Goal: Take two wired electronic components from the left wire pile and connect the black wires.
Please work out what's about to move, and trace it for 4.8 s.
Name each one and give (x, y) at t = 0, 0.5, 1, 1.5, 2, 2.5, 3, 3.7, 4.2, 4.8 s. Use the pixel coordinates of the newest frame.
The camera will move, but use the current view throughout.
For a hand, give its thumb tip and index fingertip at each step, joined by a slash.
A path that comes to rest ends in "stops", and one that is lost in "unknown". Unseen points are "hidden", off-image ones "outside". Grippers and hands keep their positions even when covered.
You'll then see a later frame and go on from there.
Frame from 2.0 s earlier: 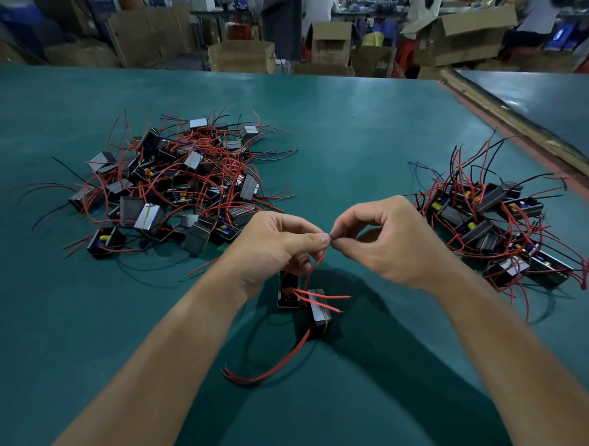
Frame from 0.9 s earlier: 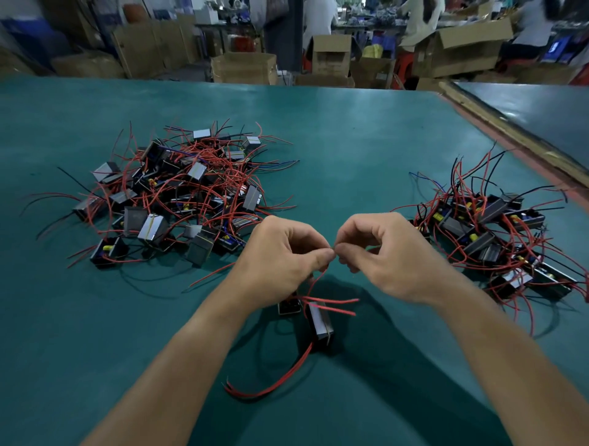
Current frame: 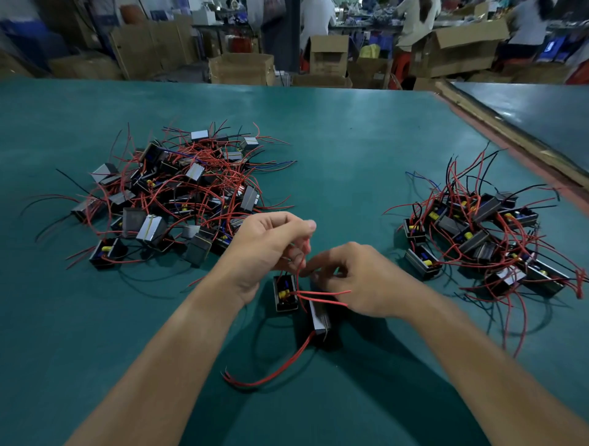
left hand: (313, 224)/(308, 238) (295, 240)/(283, 243) (309, 251)/(309, 252) (319, 253)/(318, 254) (321, 246)/(323, 249) (322, 249)/(326, 252) (317, 242)/(319, 248) (321, 242)/(323, 248) (318, 247)/(326, 252) (319, 247)/(328, 260)
right hand: (313, 275)/(298, 278) (316, 284)/(298, 291) (324, 253)/(315, 259) (331, 236)/(334, 244) (331, 229)/(334, 243) (334, 236)/(337, 251) (341, 230)/(342, 241) (338, 234)/(341, 245) (333, 233)/(336, 242) (329, 240)/(335, 250)

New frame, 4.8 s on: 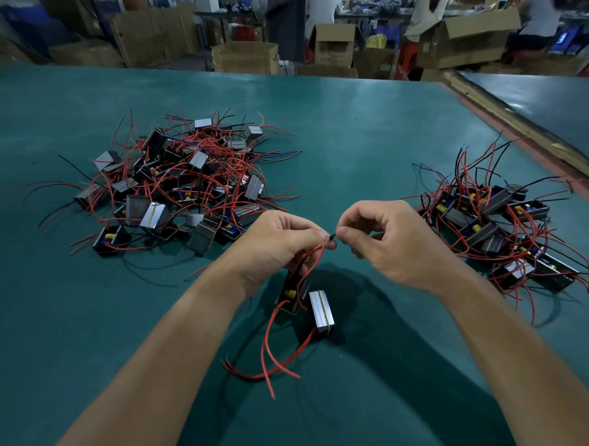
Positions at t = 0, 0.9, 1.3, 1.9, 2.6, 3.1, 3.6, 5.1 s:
black module with yellow part and red wires: (293, 292) (288, 295) (289, 298) (286, 301) (289, 291) (294, 279) (293, 293) (291, 287)
left hand: (325, 237)/(334, 249) (323, 237)/(328, 247) (324, 239)/(328, 250) (324, 241)/(323, 254) (329, 240)/(330, 252) (318, 218)/(323, 232) (321, 232)/(325, 244) (330, 237)/(333, 240)
right hand: (335, 229)/(341, 240) (334, 236)/(336, 238) (333, 238)/(337, 240) (330, 243)/(337, 248) (341, 236)/(356, 253) (337, 221)/(341, 226) (332, 232)/(336, 233) (337, 236)/(342, 247)

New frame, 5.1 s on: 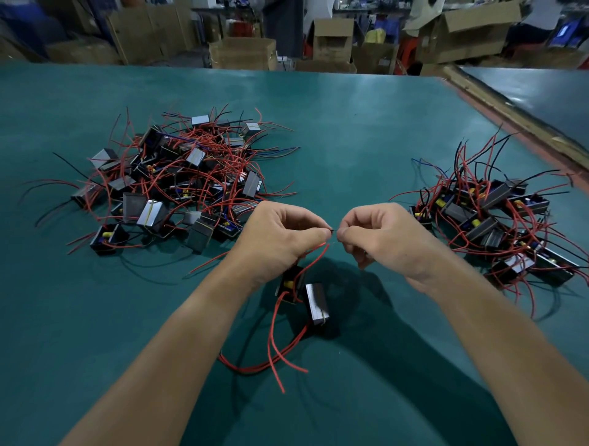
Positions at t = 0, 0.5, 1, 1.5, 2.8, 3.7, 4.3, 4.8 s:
black module with yellow part and red wires: (289, 283) (280, 281) (273, 283) (276, 279) (278, 283) (280, 287) stops
left hand: (328, 233)/(331, 236) (328, 230)/(326, 235) (330, 229)/(329, 235) (318, 223)/(321, 226) (322, 241)/(327, 240) (325, 242)/(328, 250) (329, 241)/(330, 247) (338, 239)/(339, 247)
right hand: (335, 231)/(340, 243) (329, 234)/(336, 231) (331, 228)/(335, 226) (335, 228)/(336, 228) (331, 238)/(335, 244) (335, 232)/(336, 240) (332, 234)/(338, 246) (341, 241)/(346, 248)

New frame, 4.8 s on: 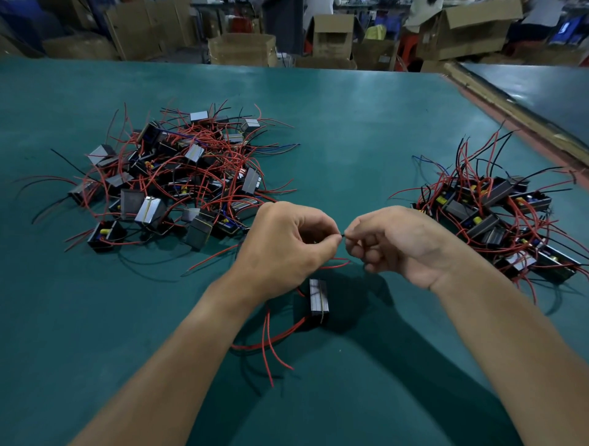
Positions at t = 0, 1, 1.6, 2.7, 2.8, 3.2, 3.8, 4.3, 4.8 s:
left hand: (337, 237)/(339, 244) (333, 244)/(336, 251) (328, 230)/(331, 238) (327, 234)/(330, 243) (324, 232)/(328, 241) (326, 230)/(328, 240) (328, 230)/(330, 240) (339, 233)/(337, 243) (325, 216)/(324, 224)
right hand: (341, 238)/(346, 246) (334, 244)/(347, 248) (335, 228)/(335, 229) (334, 243)/(334, 232) (333, 243)/(330, 236) (331, 231)/(333, 234) (338, 237)/(340, 242) (341, 234)/(352, 244) (334, 227)/(329, 236)

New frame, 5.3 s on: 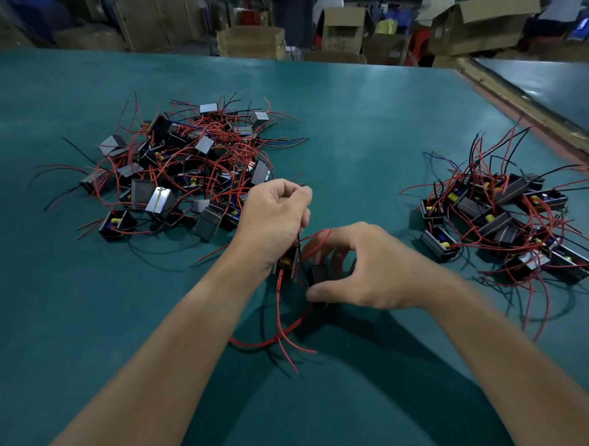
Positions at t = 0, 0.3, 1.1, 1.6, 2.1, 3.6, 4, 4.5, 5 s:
black module with yellow part and red wires: (288, 262) (287, 261) (307, 267) (370, 204) (438, 189) hidden hidden hidden hidden
black and silver module with red wires: (318, 276) (361, 276) (328, 264) (391, 214) (459, 191) hidden hidden hidden hidden
black module wired to a small blue board: hidden hidden hidden hidden hidden (291, 197) (317, 215) (324, 238) (332, 219)
dark ribbed module with red wires: (207, 225) (207, 225) (207, 225) (207, 225) hidden (211, 236) hidden hidden hidden
left hand: (304, 188)/(306, 201) (294, 189)/(295, 199) (300, 189)/(301, 194) (298, 171)/(304, 187) (249, 161)/(230, 145) (281, 180)/(283, 177) (315, 194)/(317, 193) (325, 210)/(324, 211) (309, 230)/(302, 200)
right hand: (303, 290)/(303, 268) (346, 255)/(341, 254) (285, 288)/(319, 271) (364, 221)/(362, 201) (458, 209)/(461, 203) (329, 241)/(322, 234) (312, 238)/(323, 217) (328, 222)/(341, 235) (354, 191)/(356, 209)

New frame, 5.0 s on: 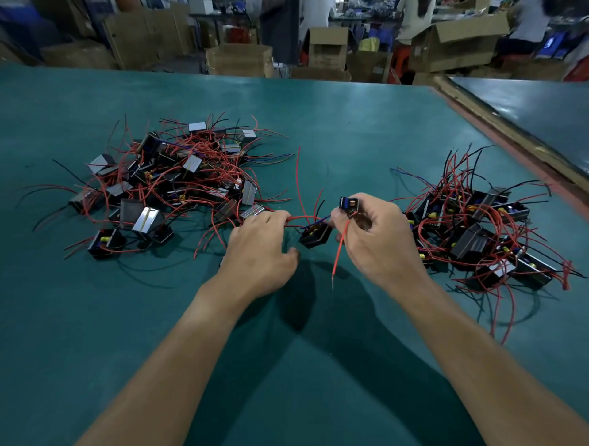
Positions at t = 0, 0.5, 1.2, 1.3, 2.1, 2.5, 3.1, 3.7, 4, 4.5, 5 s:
black module wired to a small blue board: (315, 235) (327, 244) (320, 255) (319, 256) (322, 254) (326, 250) (335, 222) (356, 178) (319, 267) (327, 285) (340, 260)
dark ribbed module with red wires: hidden hidden (229, 264) (229, 264) (229, 264) (229, 264) (229, 264) (273, 263) (285, 252) (301, 269) (298, 252)
open black module with yellow and blue parts: (223, 235) (223, 235) (223, 235) (223, 235) hidden hidden (177, 225) (197, 250) stops
left hand: (295, 245)/(288, 215) (296, 239)/(281, 197) (331, 263)/(327, 234) (329, 259)/(323, 236) (253, 252)/(267, 228) (272, 222)/(286, 215) (252, 195)/(238, 160) (276, 284)/(284, 262) (298, 259)/(297, 233) (310, 256)/(290, 234) (288, 235)/(286, 235)
right hand: (334, 208)/(337, 224) (342, 205)/(334, 217) (346, 199)/(345, 214) (352, 188)/(351, 204) (381, 205)/(384, 200) (327, 240)/(329, 229) (334, 234)/(328, 219) (363, 193)/(356, 171) (328, 267)/(318, 261) (327, 271)/(331, 263) (347, 239)/(356, 247)

